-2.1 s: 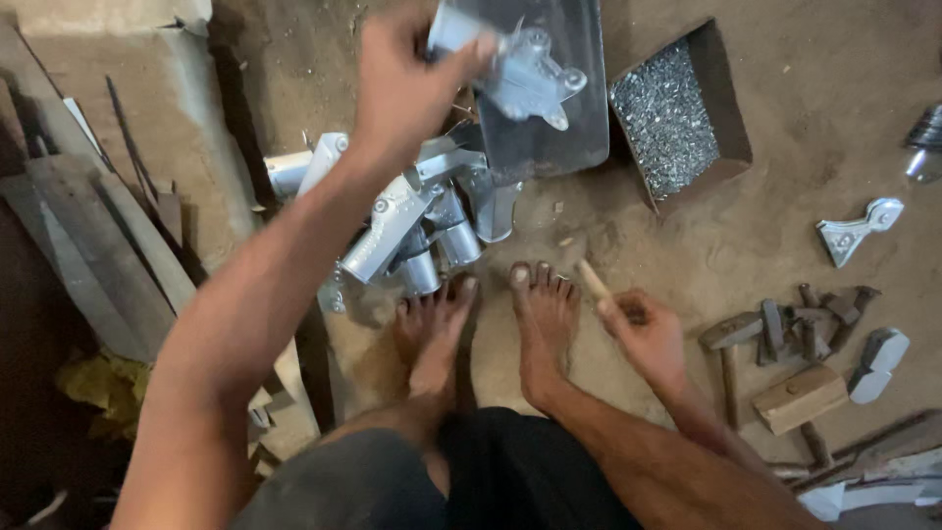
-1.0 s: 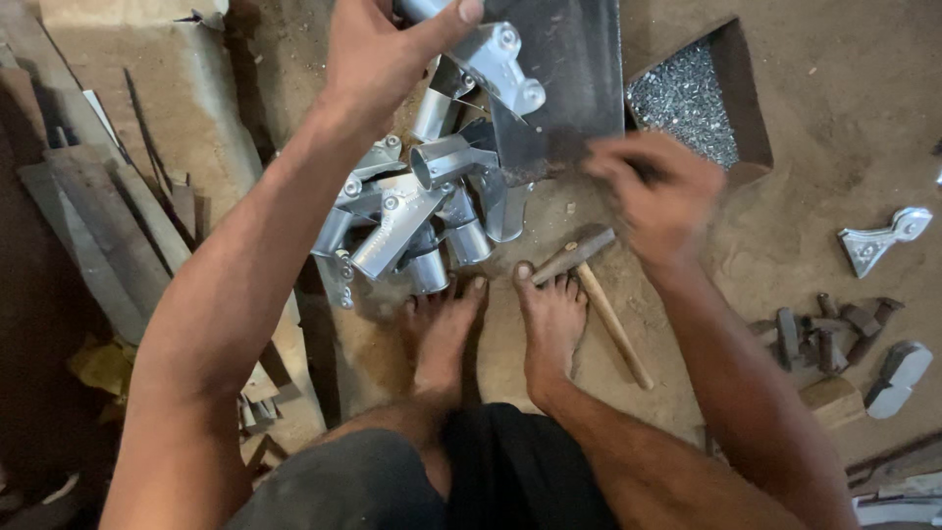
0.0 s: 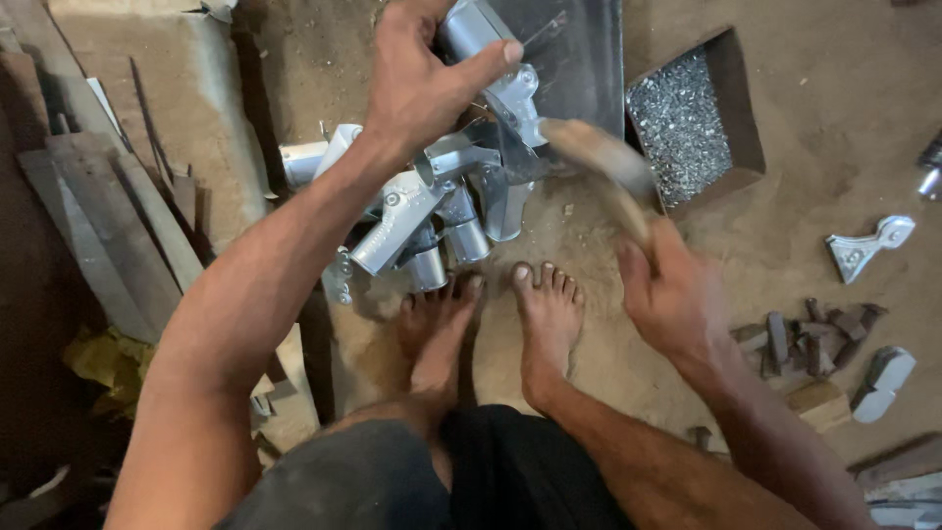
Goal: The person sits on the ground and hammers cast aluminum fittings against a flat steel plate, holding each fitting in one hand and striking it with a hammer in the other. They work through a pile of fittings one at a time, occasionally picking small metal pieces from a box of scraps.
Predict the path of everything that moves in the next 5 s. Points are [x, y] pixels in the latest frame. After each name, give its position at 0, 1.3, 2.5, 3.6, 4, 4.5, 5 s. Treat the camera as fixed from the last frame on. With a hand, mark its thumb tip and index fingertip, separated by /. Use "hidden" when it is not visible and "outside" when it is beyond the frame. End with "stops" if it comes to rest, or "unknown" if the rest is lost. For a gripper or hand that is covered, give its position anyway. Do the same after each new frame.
wooden-handled hammer: [618, 184] [583, 296] [598, 280] [622, 196] [654, 224] [637, 231] [599, 289]
aluminum tube fitting: [496, 66] [496, 74] [509, 110] [512, 109] [500, 66] [491, 70] outside
left hand: [505, 51]/[487, 51] [521, 54]/[497, 43] [530, 82]/[501, 85] [535, 78]/[502, 87] [525, 21]/[495, 34] [525, 6]/[500, 20] unknown
right hand: [638, 263]/[652, 266] [627, 296]/[629, 289] [617, 338]/[633, 312] [632, 256]/[651, 253] [617, 267]/[624, 256] [630, 282]/[644, 287] [642, 285]/[640, 278]

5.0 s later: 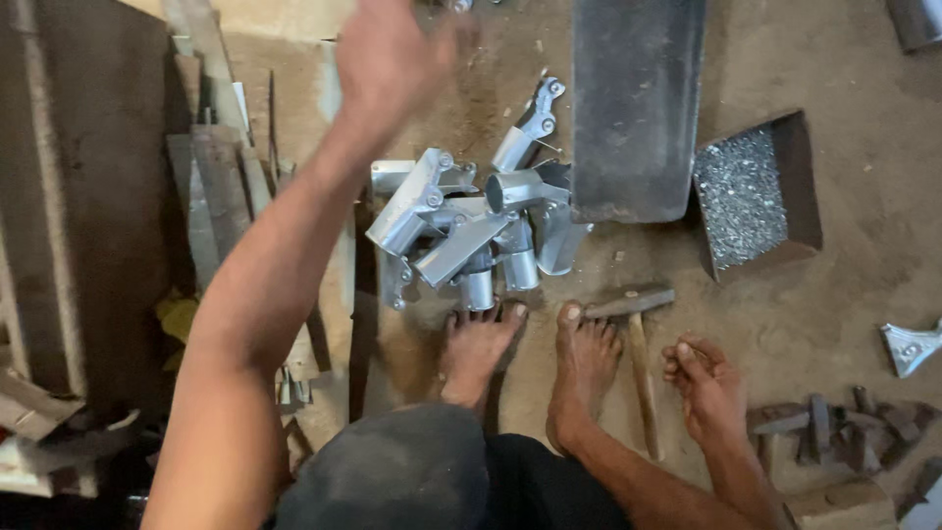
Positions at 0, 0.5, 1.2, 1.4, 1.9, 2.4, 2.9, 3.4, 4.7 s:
wooden-handled hammer: [637, 342] [637, 342] [637, 342] [635, 334] [692, 312] [709, 231] [682, 207] [709, 239] [632, 341]
aluminum tube fitting: [511, 51] outside stops
aluminum tube fitting: [411, 200] [422, 195] [437, 153] [533, 58] [593, 103] [597, 137] [595, 136] [594, 135] [578, 132]
right hand: [680, 345]/[678, 338] [655, 313]/[653, 301] [642, 247]/[655, 236] [629, 341]/[655, 328] [678, 371]/[691, 360] [693, 298]/[701, 293] [684, 288]/[704, 289] [684, 289]/[696, 286] [686, 316]/[689, 320]

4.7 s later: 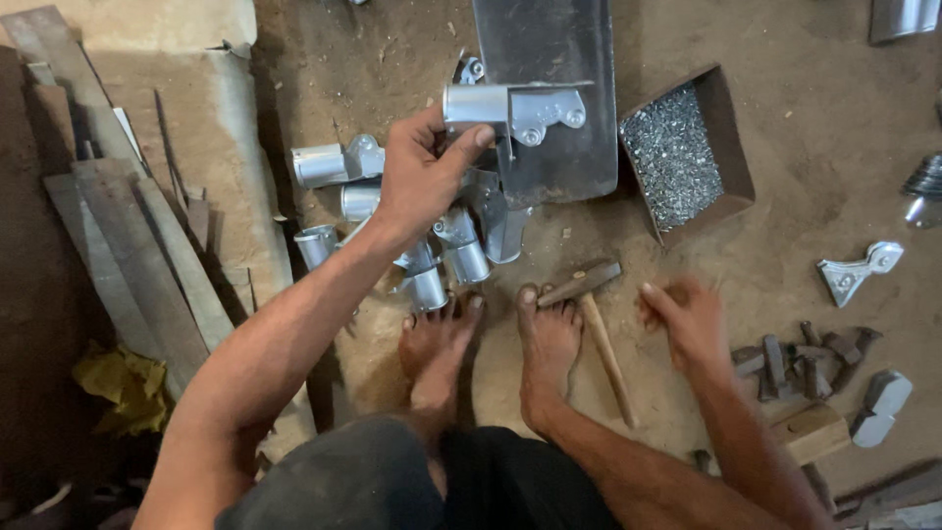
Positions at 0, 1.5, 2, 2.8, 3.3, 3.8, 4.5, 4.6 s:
wooden-handled hammer: [593, 312] [645, 277] [683, 241] [601, 183] [586, 306] [586, 306] [622, 251] [626, 237]
aluminum tube fitting: [512, 110] [501, 133] [500, 134] [500, 130] [508, 82] [477, 85] [500, 103] [501, 104]
left hand: [488, 130]/[494, 115] [469, 158]/[473, 142] [469, 156]/[471, 141] [469, 148]/[468, 139] [518, 45]/[493, 49] [491, 43]/[466, 48] [512, 81]/[492, 67] [512, 81]/[489, 67]
right hand: [641, 280]/[644, 284] [639, 336]/[658, 324] [661, 285]/[663, 271] [621, 285]/[630, 287] [636, 283]/[635, 271] [573, 212]/[586, 187] [636, 326]/[650, 312] [641, 308]/[653, 302]

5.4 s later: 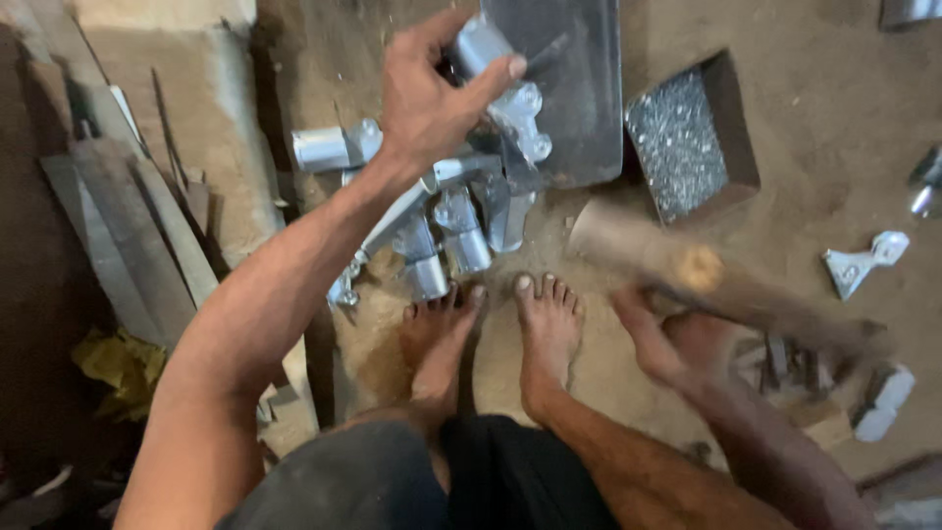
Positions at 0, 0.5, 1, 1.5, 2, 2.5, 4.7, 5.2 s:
wooden-handled hammer: [704, 287] [613, 295] [584, 302] [584, 302] [577, 301] [628, 248] [600, 306] [600, 306]
aluminum tube fitting: [500, 88] [500, 88] [493, 121] [473, 110] [510, 125] [515, 122] hidden hidden
aluminum tube fitting: [469, 64] [469, 64] [469, 64] [469, 64] [469, 64] [469, 64] [469, 64] [458, 87]
left hand: [520, 62]/[493, 53] [523, 61]/[491, 60] [512, 98]/[487, 94] [487, 87]/[467, 83] [527, 107]/[500, 105] [535, 98]/[509, 65] unknown
right hand: [632, 306]/[647, 284] [617, 313]/[634, 310] [611, 242]/[614, 231] [553, 166]/[549, 139] [597, 334]/[610, 325] [645, 322]/[654, 304] [644, 300]/[640, 290] [610, 288]/[607, 276]

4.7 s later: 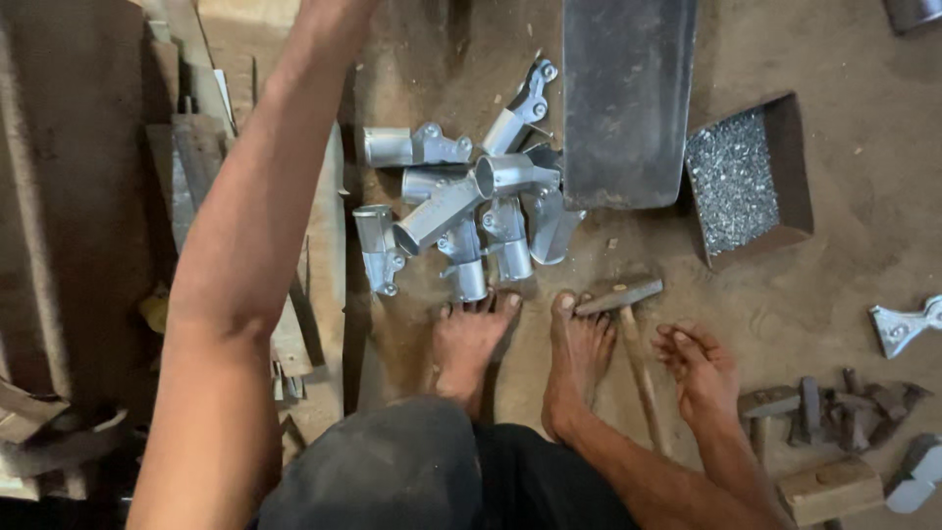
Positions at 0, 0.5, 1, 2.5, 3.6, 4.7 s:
wooden-handled hammer: [631, 331] [631, 331] [631, 331] [687, 234] [715, 276] [644, 343]
aluminum tube fitting: [520, 110] [525, 101] [502, 57] [595, 131] [592, 119] [505, 116]
right hand: [676, 332]/[673, 321] [643, 315]/[641, 303] [641, 281]/[641, 268] [685, 298]/[684, 299] [653, 308]/[667, 296] [626, 233]/[631, 219]

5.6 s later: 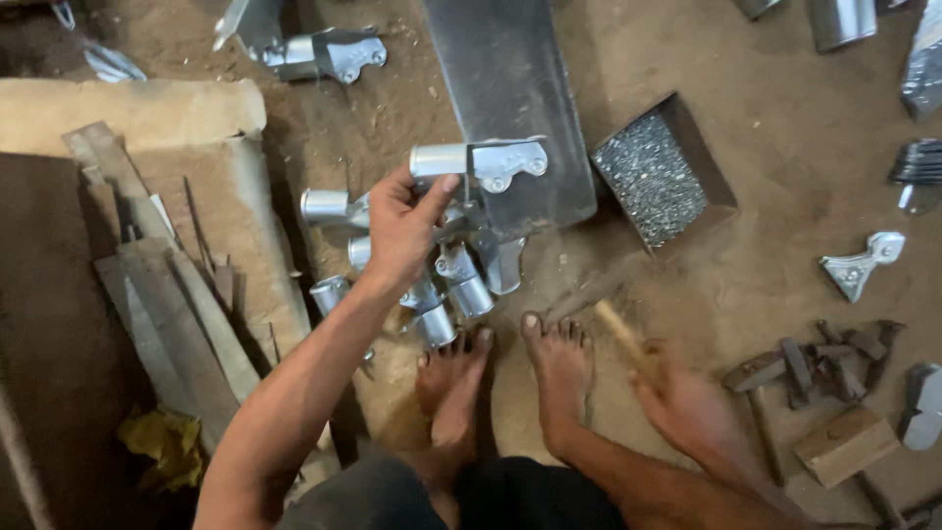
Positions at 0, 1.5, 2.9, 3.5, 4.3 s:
wooden-handled hammer: [615, 321] [656, 280] [593, 333] stops
aluminum tube fitting: [477, 162] [481, 165] [431, 139] [468, 146] [466, 142]
left hand: [453, 181]/[453, 178] [459, 180]/[454, 170] [421, 128]/[406, 133] [469, 123]/[451, 113] [470, 110]/[455, 117]
right hand: [635, 382]/[651, 358] [618, 323]/[629, 309] [630, 206]/[636, 186] [713, 188]/[688, 187] [603, 257]/[595, 249]

